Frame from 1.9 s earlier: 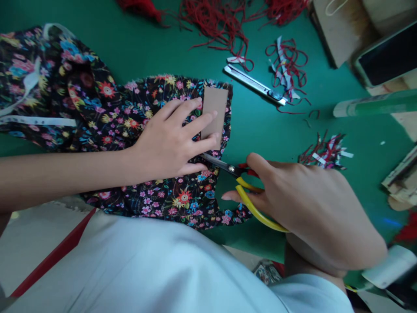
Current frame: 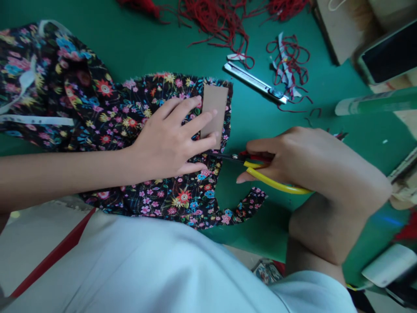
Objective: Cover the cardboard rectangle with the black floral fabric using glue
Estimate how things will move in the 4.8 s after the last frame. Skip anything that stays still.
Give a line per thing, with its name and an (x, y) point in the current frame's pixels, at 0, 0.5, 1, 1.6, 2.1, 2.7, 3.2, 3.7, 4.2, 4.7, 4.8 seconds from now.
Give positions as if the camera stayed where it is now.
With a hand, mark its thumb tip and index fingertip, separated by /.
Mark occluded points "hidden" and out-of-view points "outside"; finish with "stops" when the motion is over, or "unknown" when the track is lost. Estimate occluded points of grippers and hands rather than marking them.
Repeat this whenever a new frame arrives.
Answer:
scissors with yellow and red handles: (244, 161) (242, 164) (239, 170) (238, 163) (238, 161) (237, 161) (235, 165) (230, 175) (223, 186) (218, 183) (216, 183)
large black floral fabric: (121, 130) (120, 130) (120, 129) (120, 129) (121, 129) (120, 128) (118, 132) (127, 154) (132, 155) (128, 153) (127, 153)
left hand: (205, 163)/(215, 140) (205, 162)/(215, 140) (203, 161)/(216, 138) (206, 164)/(212, 136) (205, 165)/(212, 136) (205, 163)/(212, 137) (200, 158)/(214, 137) (195, 153)/(212, 134) stops
right hand: (234, 173)/(259, 162) (232, 181)/(255, 157) (233, 178)/(259, 168) (225, 179)/(251, 156) (224, 178)/(253, 165) (229, 175)/(251, 158) (231, 171)/(247, 163) (217, 182)/(244, 169) (206, 189)/(233, 187) (203, 186)/(231, 182) (202, 186)/(230, 182)

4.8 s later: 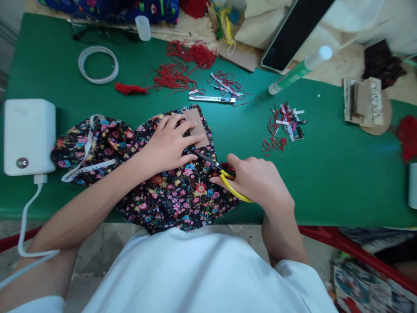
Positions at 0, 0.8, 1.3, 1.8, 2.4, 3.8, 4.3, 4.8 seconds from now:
scissors with yellow and red handles: (221, 170) (215, 175) (215, 176) (212, 176) (208, 175) (206, 174) (205, 172) (204, 172)
right hand: (211, 175)/(231, 167) (200, 176)/(223, 174) (202, 177)/(227, 179) (198, 177)/(222, 177) (195, 179)/(217, 182) (188, 182)/(214, 178) (187, 180)/(212, 175) (183, 178)/(211, 175)

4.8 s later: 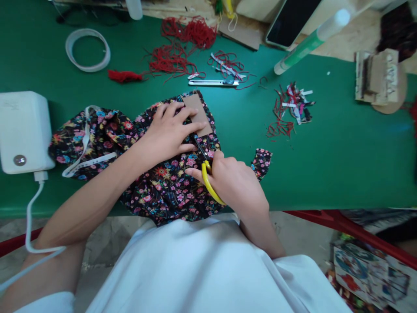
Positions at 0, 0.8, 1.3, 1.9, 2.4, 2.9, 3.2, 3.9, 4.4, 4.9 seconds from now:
scissors with yellow and red handles: (208, 162) (205, 162) (206, 162) (205, 160) (206, 159) (205, 157) (203, 157) (208, 153) stops
left hand: (193, 144)/(205, 126) (193, 144)/(204, 125) (194, 144)/(206, 124) (192, 143)/(206, 126) (193, 144)/(207, 126) (192, 143)/(207, 126) (193, 143)/(207, 126) (191, 134)/(204, 114) stops
right hand: (187, 168)/(216, 164) (188, 164)/(213, 167) (191, 164)/(214, 166) (186, 170)/(214, 164) (187, 164)/(216, 162) (185, 161)/(213, 161) (184, 160)/(213, 158) (190, 155)/(212, 166) (189, 152)/(213, 171) (191, 156)/(217, 171)

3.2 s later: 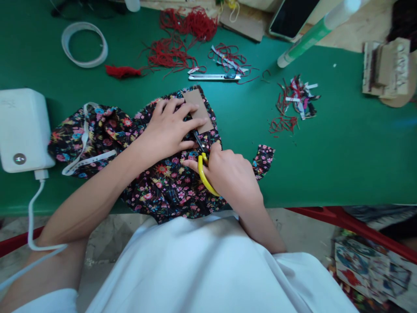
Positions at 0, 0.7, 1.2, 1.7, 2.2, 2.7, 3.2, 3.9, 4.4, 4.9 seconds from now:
scissors with yellow and red handles: (205, 154) (209, 150) (211, 149) (209, 150) (209, 150) (213, 147) (215, 148) (210, 142) stops
large black floral fabric: (150, 164) (149, 162) (149, 162) (149, 162) (149, 163) (150, 163) (145, 155) (138, 153) stops
left hand: (194, 140)/(208, 122) (192, 130)/(204, 110) (191, 132)/(201, 110) (191, 131)/(202, 109) (191, 131)/(202, 109) (190, 131)/(200, 108) (188, 153)/(186, 127) (186, 158)/(190, 132) unknown
right hand: (185, 157)/(214, 155) (191, 152)/(214, 164) (190, 149)/(214, 168) (192, 153)/(219, 168) (189, 153)/(219, 168) (199, 152)/(220, 164) (210, 144)/(225, 171) (208, 136)/(223, 169) (207, 138)/(218, 168) (204, 136)/(219, 168)

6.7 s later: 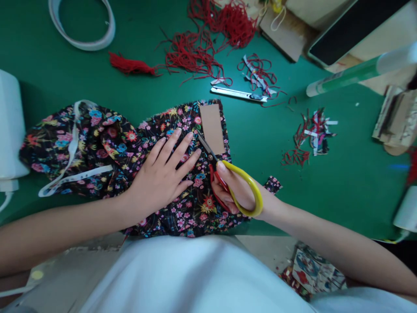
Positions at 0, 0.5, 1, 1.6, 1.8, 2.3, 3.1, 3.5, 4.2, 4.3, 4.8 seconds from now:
scissors with yellow and red handles: (217, 163) (216, 158) (215, 154) (213, 150) (213, 149) (210, 145) (208, 142) (207, 140) stops
right hand: (212, 161)/(217, 185) (211, 155)/(220, 183) (208, 152)/(221, 179) (205, 148)/(213, 174) (203, 147)/(211, 169) (202, 141)/(216, 172) (202, 135)/(213, 170) (201, 132)/(217, 173) (201, 124)/(207, 159) (200, 128)/(204, 156) (200, 130)/(215, 164)

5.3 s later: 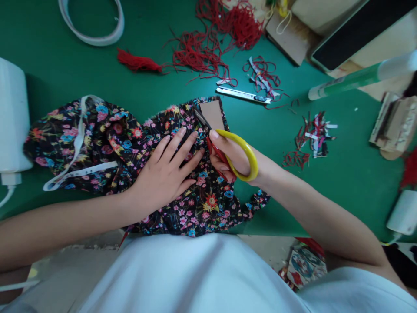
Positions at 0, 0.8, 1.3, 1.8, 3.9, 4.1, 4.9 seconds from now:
scissors with yellow and red handles: (211, 132) (210, 128) (216, 118) (272, 135) (262, 130) (260, 128) (277, 134)
large black floral fabric: (139, 164) (139, 165) (140, 165) (159, 183) hidden (117, 173) (121, 187)
left hand: (195, 176)/(203, 149) (194, 176)/(203, 150) (195, 177)/(202, 150) (196, 178)/(190, 166) unknown
right hand: (207, 126)/(210, 151) (202, 114)/(218, 155) (211, 109)/(222, 141) (252, 140)/(269, 143) (261, 137)/(269, 128) (260, 137)/(269, 128) (271, 136)/(271, 136)

